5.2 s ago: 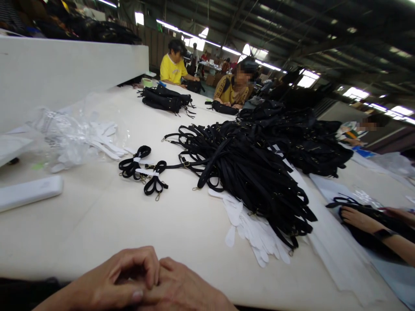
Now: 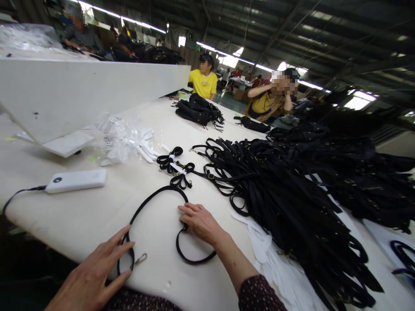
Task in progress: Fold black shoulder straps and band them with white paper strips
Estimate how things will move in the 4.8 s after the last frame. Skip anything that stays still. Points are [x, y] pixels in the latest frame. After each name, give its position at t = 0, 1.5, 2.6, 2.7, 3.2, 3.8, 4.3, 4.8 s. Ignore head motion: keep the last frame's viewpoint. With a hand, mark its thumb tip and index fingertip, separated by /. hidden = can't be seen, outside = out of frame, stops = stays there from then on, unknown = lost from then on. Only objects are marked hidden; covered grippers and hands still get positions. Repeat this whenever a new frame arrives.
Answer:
black shoulder strap: [170, 190] [182, 216] [189, 221] [189, 221] [185, 219] [178, 230] [178, 234] [185, 239]
left hand: [124, 267]/[133, 242] [145, 220]/[149, 213] [158, 220]/[159, 223] [157, 222]/[158, 226] [154, 220]/[156, 221] [175, 234]/[193, 230] [180, 236]/[190, 233] [180, 236]/[189, 232]
right hand: [190, 220]/[182, 222] [210, 236]/[205, 235] [218, 249]/[216, 242] [218, 246]/[215, 235] [217, 232]/[215, 228] [221, 253]/[210, 246] [211, 253]/[203, 242] [216, 254]/[210, 255]

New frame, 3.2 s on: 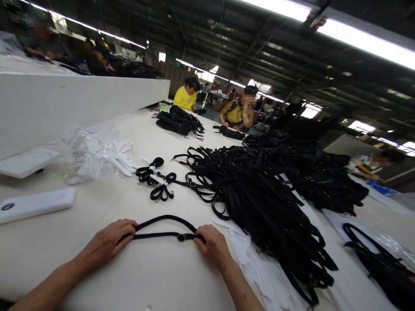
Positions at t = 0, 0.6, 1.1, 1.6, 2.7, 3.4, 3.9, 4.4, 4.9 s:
black shoulder strap: [166, 230] [159, 243] [158, 248] [166, 252] [170, 253] [168, 251] [169, 259] [171, 257] [169, 253]
left hand: [131, 236]/[134, 237] [155, 248]/[174, 240] [160, 249]/[171, 244] [160, 249]/[170, 243] [144, 239]/[150, 237] [142, 240]/[148, 236] [162, 259]/[172, 252] [163, 253]/[170, 253] [168, 271]/[176, 274]
right hand: [198, 239]/[197, 235] [203, 259]/[192, 254] [192, 262]/[184, 251] [198, 262]/[193, 264] [207, 266]/[201, 265] [181, 262]/[178, 257] [182, 257]/[176, 259] [183, 283]/[179, 283] [182, 256]/[184, 243]

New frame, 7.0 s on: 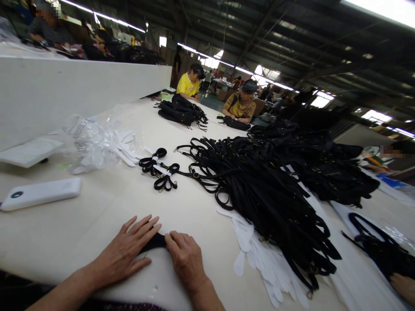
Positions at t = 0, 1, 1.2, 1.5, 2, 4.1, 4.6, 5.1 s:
black shoulder strap: [158, 241] [153, 237] [152, 237] [153, 237] [155, 237] hidden hidden [163, 234]
white paper strip: hidden hidden hidden hidden hidden hidden [232, 249] [213, 239]
left hand: [148, 249]/[159, 225] [134, 226]/[140, 227] [137, 226]/[140, 225] [136, 221]/[145, 221] [143, 227]/[154, 218] unknown
right hand: [171, 245]/[165, 234] [173, 245]/[165, 232] [172, 244]/[164, 232] [171, 243]/[165, 233] [171, 243]/[165, 235] [247, 245]/[240, 239] [235, 266]/[229, 268] [225, 241]/[219, 242]

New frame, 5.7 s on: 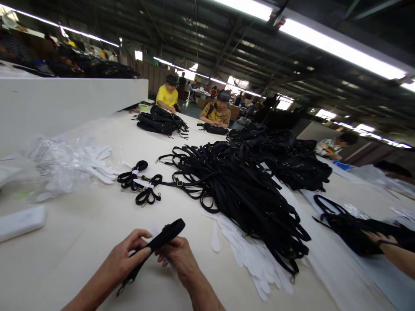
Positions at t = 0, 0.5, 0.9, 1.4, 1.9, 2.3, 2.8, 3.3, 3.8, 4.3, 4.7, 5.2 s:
black shoulder strap: [152, 246] [149, 253] [144, 242] [150, 255] [149, 251] [148, 252] [147, 253] [144, 254] [144, 256] [144, 255] [143, 257] [149, 256]
white paper strip: [159, 239] [156, 247] [156, 261] [150, 266] [149, 249] [148, 252] [149, 251] [147, 250] [149, 249] [148, 252] [147, 257] [154, 254]
left hand: [149, 247]/[151, 237] [147, 250]/[152, 232] [139, 247]/[144, 238] [138, 257]/[148, 248] [138, 257]/[146, 241] [138, 258]/[144, 240] [137, 258]/[142, 244] [137, 258]/[141, 245] [138, 259]/[143, 245] [137, 261]/[144, 247] [138, 259]/[142, 246] [140, 259]/[150, 249]
right hand: [157, 244]/[154, 247] [157, 250]/[154, 251] [157, 258]/[156, 250] [155, 269]/[146, 267] [150, 249]/[148, 248] [151, 248]/[149, 253] [149, 246]/[149, 252] [150, 247]/[145, 249] [150, 250]/[145, 233] [150, 244]/[142, 243] [150, 246]/[146, 247] [162, 245]/[158, 247]

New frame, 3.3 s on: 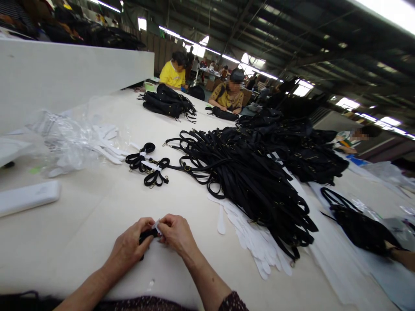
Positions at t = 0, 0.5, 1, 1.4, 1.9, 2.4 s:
left hand: [149, 235]/[152, 224] [149, 236]/[154, 223] [149, 237]/[155, 226] [149, 235]/[153, 224] [152, 236]/[161, 228] [154, 226]/[161, 219]
right hand: [161, 226]/[156, 228] [160, 229]/[156, 213] [161, 224]/[153, 222] [161, 226]/[157, 226] [173, 226]/[169, 227] [167, 249]/[159, 250]

